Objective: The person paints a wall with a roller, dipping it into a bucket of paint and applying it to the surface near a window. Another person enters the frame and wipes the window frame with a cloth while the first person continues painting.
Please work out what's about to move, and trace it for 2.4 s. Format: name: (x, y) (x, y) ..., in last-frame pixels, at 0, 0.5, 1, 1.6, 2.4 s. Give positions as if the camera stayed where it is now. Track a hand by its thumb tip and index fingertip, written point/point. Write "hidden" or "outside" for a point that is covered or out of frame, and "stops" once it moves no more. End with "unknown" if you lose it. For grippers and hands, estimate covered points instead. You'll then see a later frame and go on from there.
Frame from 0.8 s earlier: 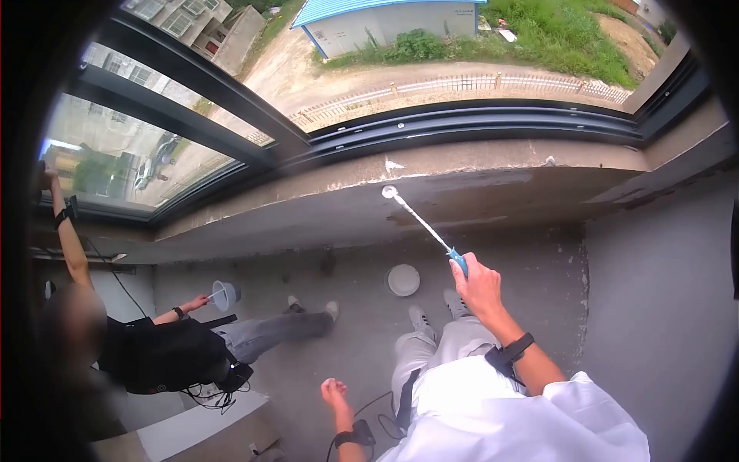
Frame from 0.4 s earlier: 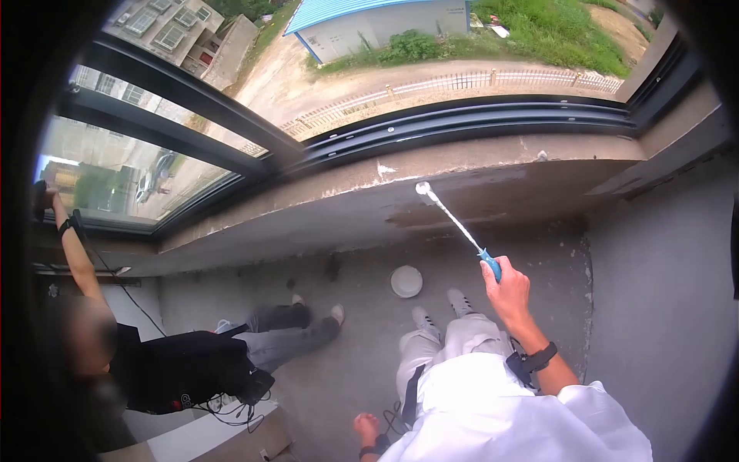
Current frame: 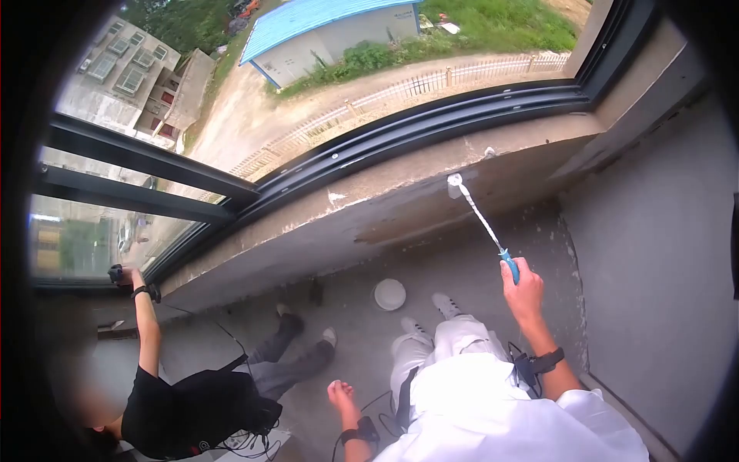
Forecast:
small paint roller with blue handle: (484, 223) (366, 250) (420, 250) (429, 233) (410, 269)
left hand: (338, 382)/(339, 382) (348, 413)/(349, 412) (364, 420)/(363, 420) (353, 401)/(355, 400) (385, 432)/(386, 431)
right hand: (504, 266)/(510, 266) (403, 275)/(413, 273) (454, 277)/(461, 295) (453, 253)/(453, 274) (435, 273)/(436, 289)

